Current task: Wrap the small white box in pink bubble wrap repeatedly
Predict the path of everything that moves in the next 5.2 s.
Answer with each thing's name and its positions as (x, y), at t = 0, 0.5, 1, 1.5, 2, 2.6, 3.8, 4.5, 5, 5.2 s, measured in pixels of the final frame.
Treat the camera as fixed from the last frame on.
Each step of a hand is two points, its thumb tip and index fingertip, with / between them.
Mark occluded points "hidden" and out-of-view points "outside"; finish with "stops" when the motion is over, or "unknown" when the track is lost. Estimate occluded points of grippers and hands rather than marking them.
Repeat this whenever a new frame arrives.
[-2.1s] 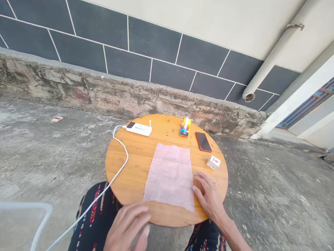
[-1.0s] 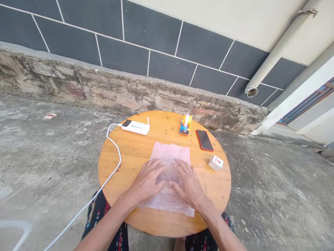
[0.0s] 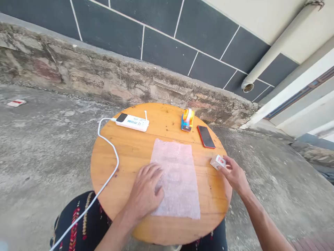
small white box with red logo: (218, 162) (180, 173) (177, 174) (176, 174) (177, 175) (177, 175) (179, 177) (179, 173) stops
pink bubble wrap sheet: (175, 178) (175, 178) (175, 178) (175, 178) (175, 178) (175, 178) (175, 178) (177, 180) (178, 172) (177, 165)
left hand: (158, 186)/(166, 173) (161, 189)/(169, 171) (161, 190)/(169, 170) (161, 189)/(168, 169) (162, 189)/(169, 170) (162, 189)/(168, 170) (171, 203)/(180, 204) (171, 206)/(180, 207) (174, 190)/(179, 192) (176, 173)/(178, 175)
right hand: (220, 166)/(222, 157) (187, 180)/(182, 164) (183, 181)/(178, 166) (182, 181)/(177, 167) (181, 181)/(177, 167) (181, 182)/(178, 167) (198, 207)/(196, 202) (184, 179)/(180, 165) (196, 172)/(190, 162) (204, 173)/(198, 160)

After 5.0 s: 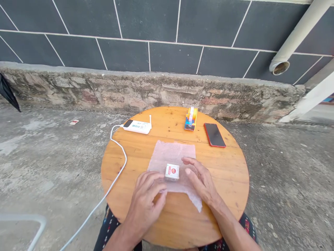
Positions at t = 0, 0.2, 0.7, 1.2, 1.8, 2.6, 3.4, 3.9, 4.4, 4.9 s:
pink bubble wrap sheet: (174, 172) (175, 165) (175, 164) (175, 164) (170, 163) (172, 163) (172, 162) (175, 161) (178, 159) (179, 159)
left hand: (161, 189)/(167, 191) (166, 172)/(170, 174) (170, 166)/(170, 170) (169, 167)/(170, 168) (148, 172)/(150, 169) (157, 169)/(154, 176) (161, 168)/(152, 162) (167, 167)/(163, 167) (174, 172)/(170, 169) (169, 179)/(175, 175)
right hand: (187, 172)/(184, 161) (194, 172)/(190, 158) (190, 170)/(189, 159) (195, 170)/(190, 166) (177, 175)/(171, 173) (177, 175)/(171, 173) (177, 175)/(172, 175) (177, 175)/(172, 175) (177, 176)/(171, 175) (179, 177)/(174, 160)

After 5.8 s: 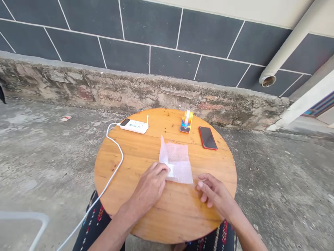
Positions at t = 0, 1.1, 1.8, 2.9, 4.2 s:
small white box with red logo: (169, 171) (169, 171) (169, 171) (167, 174) (167, 188)
pink bubble wrap sheet: (175, 163) (171, 160) (167, 157) (169, 160) (168, 170)
left hand: (161, 177)/(172, 175) (159, 177)/(170, 178) (159, 176)/(169, 178) (161, 174)/(167, 171) (162, 186)/(165, 187)
right hand: (198, 180)/(197, 177) (181, 170)/(184, 176) (172, 172)/(167, 171) (174, 175)/(168, 165) (174, 191)/(167, 177)

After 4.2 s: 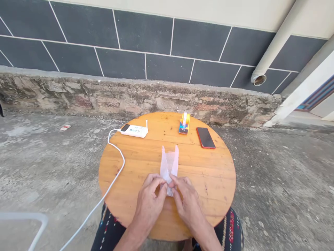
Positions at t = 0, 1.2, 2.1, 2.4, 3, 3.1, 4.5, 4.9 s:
small white box with red logo: (169, 188) (170, 186) (169, 186) (170, 188) (169, 183) (169, 183) (170, 167) (170, 162)
pink bubble wrap sheet: (169, 171) (171, 171) (170, 171) (170, 173) (170, 170) (170, 170) (170, 164) (170, 162)
left hand: (164, 186)/(168, 186) (165, 184)/(173, 178) (164, 183)/(174, 174) (165, 182)/(174, 178) (167, 174)/(174, 173) (168, 172)/(174, 173) (166, 167)/(168, 159) (166, 157)/(167, 162)
right hand: (176, 190)/(169, 177) (176, 187)/(170, 173) (176, 187)/(169, 174) (175, 200)/(169, 181) (177, 188)/(169, 174) (177, 186)/(169, 173) (172, 169)/(172, 167) (172, 158)/(171, 154)

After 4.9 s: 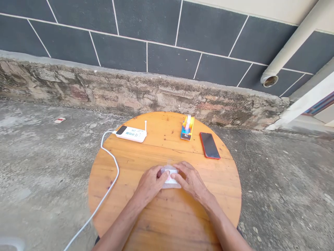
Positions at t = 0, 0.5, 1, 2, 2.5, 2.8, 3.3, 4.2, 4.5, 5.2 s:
small white box with red logo: (170, 177) (165, 198) (163, 201) stops
pink bubble wrap sheet: (170, 177) (165, 197) (163, 201) stops
left hand: (166, 172)/(166, 176) (160, 196)/(160, 181) (160, 210)/(164, 198) (159, 211)/(163, 200) (159, 211)/(163, 200) (159, 209)/(164, 199) (159, 209)/(163, 198) (159, 209)/(162, 199) (159, 209)/(161, 199) (158, 212)/(161, 199)
right hand: (173, 174)/(171, 168) (169, 193)/(166, 195) (174, 175)/(168, 176) (162, 179)/(159, 174) (167, 177)/(160, 175) (168, 183)/(159, 181) (169, 188)/(161, 186) (174, 189)/(162, 190) (172, 210)/(165, 190) (168, 213)/(168, 180)

